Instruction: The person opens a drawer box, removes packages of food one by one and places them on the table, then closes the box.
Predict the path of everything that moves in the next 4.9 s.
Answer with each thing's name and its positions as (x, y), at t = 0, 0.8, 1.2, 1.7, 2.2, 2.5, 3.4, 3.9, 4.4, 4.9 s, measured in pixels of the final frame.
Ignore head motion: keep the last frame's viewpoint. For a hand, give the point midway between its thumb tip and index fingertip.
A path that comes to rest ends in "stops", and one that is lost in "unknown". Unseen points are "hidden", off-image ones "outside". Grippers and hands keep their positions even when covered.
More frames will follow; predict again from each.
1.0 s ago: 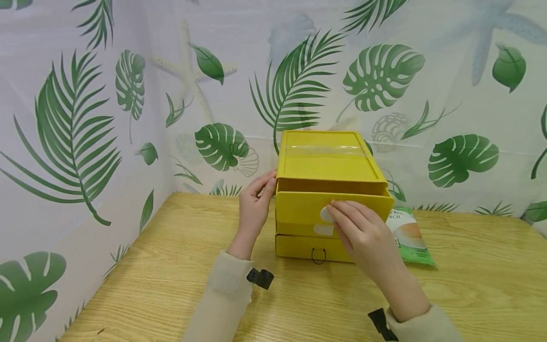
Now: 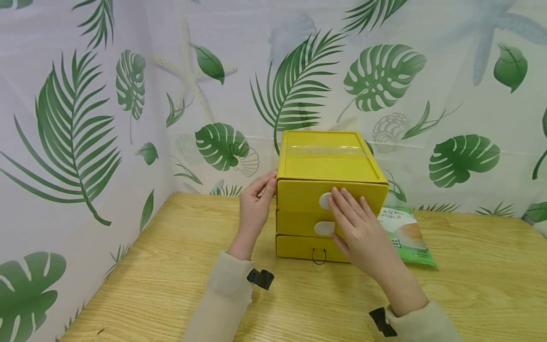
right hand: (335, 212) (333, 209) (333, 209) (329, 217) (326, 223) (326, 225) (324, 227) (323, 227) (322, 230) (322, 235)

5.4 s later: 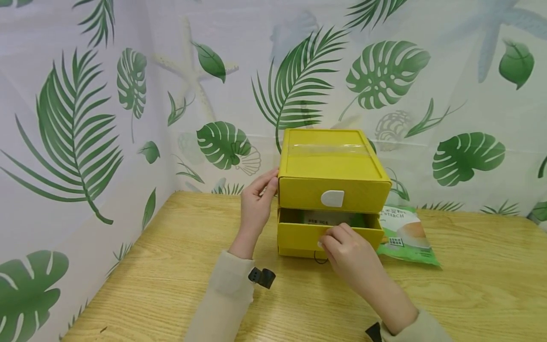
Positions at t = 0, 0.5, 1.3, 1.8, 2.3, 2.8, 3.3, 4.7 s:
yellow middle drawer with white tab: (331, 236) (331, 237) (332, 244) (334, 249) (335, 254) (336, 260) (337, 265) (337, 269)
right hand: (322, 236) (323, 239) (326, 250) (329, 258) (333, 266) (333, 280) (332, 292) (323, 316)

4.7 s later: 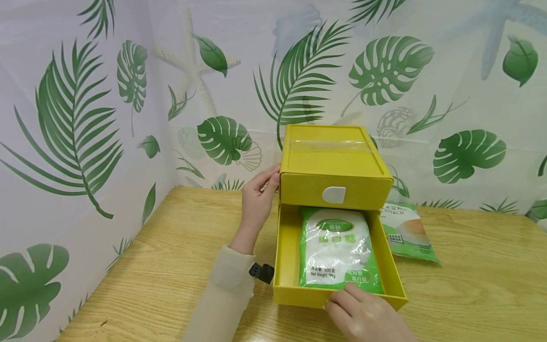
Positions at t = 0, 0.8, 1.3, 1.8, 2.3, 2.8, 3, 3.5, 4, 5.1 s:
green and white sugar bag: (338, 249) (338, 249) (338, 249) (338, 249) (338, 249) (338, 249) (338, 249) (335, 248) (321, 247) (315, 247)
right hand: (324, 311) (333, 293) (340, 271) (349, 249) (352, 244) (352, 252) (353, 258) (353, 257) (342, 253) (338, 242)

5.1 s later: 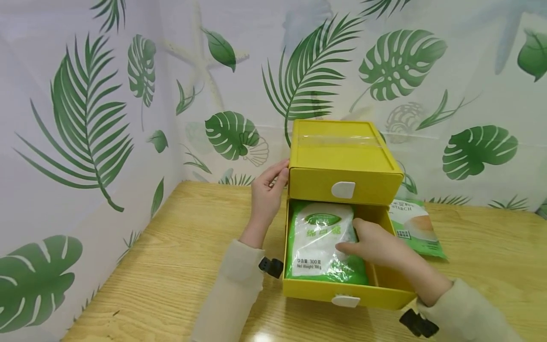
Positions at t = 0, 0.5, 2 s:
green and white sugar bag: (325, 242) (326, 242) (334, 236)
right hand: (346, 237) (345, 223) (348, 215)

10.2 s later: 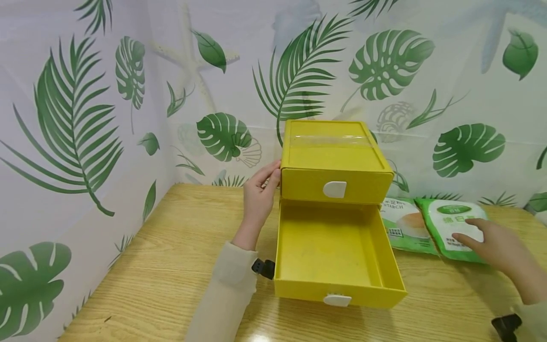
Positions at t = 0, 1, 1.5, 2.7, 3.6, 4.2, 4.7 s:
right hand: (450, 224) (441, 216) (416, 199) (376, 261) (343, 294) (340, 306) (339, 302)

